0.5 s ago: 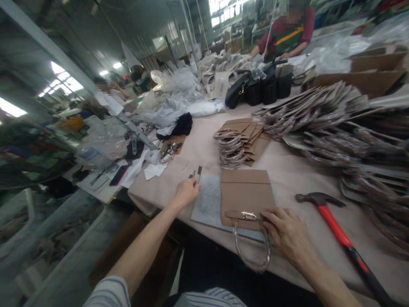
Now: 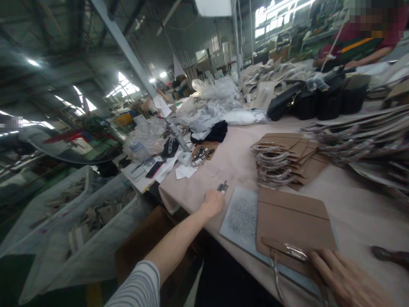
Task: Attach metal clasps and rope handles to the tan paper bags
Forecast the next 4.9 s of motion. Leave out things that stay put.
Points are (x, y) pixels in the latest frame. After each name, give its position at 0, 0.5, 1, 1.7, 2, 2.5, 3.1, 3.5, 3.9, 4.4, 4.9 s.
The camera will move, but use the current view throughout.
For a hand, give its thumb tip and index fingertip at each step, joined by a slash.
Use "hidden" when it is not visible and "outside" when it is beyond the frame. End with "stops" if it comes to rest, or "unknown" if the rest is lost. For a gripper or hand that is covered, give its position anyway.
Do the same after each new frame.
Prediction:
wide metal punch with crossbar guide: (224, 188) (225, 200) stops
flat steel chisel punch: (220, 188) (220, 188) (220, 188) (220, 188) (220, 188) (215, 189) (265, 218) (278, 237) stops
left hand: (222, 200)/(220, 199) (245, 216)/(245, 213) (275, 251)/(274, 251) (244, 226)/(254, 225) (216, 197)/(212, 193) (214, 200)/(212, 198) (274, 236)/(269, 225) (283, 247)/(285, 243) (285, 248)/(288, 246) stops

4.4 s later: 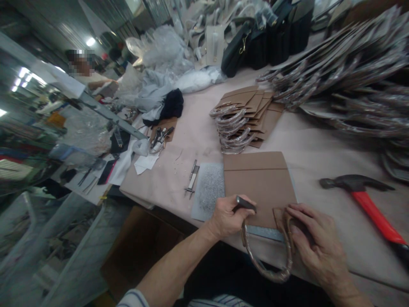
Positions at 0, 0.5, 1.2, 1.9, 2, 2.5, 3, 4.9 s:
red-handled claw hammer: (374, 215) (374, 215) (374, 215) (374, 215) (374, 215) (374, 215) (374, 215) (383, 243)
flat steel chisel punch: (245, 203) (247, 203) (254, 206) (258, 208) (259, 207) (263, 201) (271, 204) (245, 229)
left hand: (253, 210)/(255, 207) (251, 208)/(254, 205) (253, 210)/(256, 208) (254, 210)/(257, 208) (254, 209)/(257, 208) (249, 201)/(241, 194) (254, 206)/(251, 201) (258, 213)/(257, 211)
right hand: (295, 225)/(288, 212) (294, 224)/(288, 211) (295, 225)/(289, 212) (295, 225)/(289, 212) (295, 225)/(289, 212) (297, 225)/(291, 212) (298, 226)/(292, 213) (370, 236)/(367, 254)

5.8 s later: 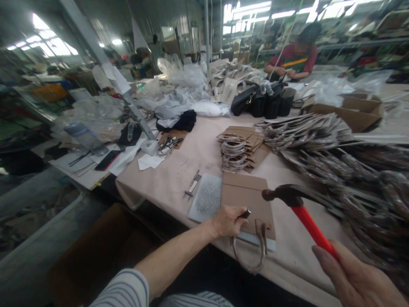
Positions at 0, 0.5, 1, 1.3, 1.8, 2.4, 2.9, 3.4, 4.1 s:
red-handled claw hammer: (309, 230) (306, 224) (306, 224) (306, 224) (306, 224) (306, 224) (306, 224) (306, 224) (304, 242)

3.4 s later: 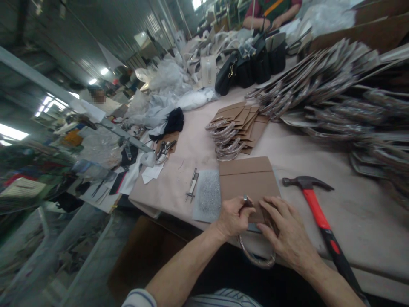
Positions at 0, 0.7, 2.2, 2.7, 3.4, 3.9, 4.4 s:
red-handled claw hammer: (317, 211) (318, 221) hidden (336, 208) (327, 210) stops
flat steel chisel punch: (247, 202) (247, 206) (245, 211) (245, 210) (202, 173) (175, 175) hidden
left hand: (252, 207)/(254, 207) (254, 207)/(255, 204) (255, 209)/(256, 206) (255, 209)/(257, 206) (211, 172)/(216, 175) (179, 181)/(179, 180) (193, 176)/(193, 176)
right hand: (261, 220)/(261, 202) (317, 223)/(324, 235) unknown

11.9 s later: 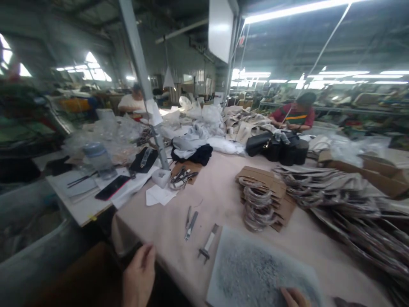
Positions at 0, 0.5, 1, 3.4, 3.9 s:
tan bag panel with handle: (262, 179) (274, 182) (275, 175) (278, 273) (278, 273)
wide metal punch with crossbar guide: (209, 242) (209, 242) (209, 242) (205, 234) (239, 273)
left hand: (153, 251)/(154, 248) (256, 191)/(258, 191) (273, 183)/(265, 189) (210, 240)/(206, 241) (253, 287)/(249, 278)

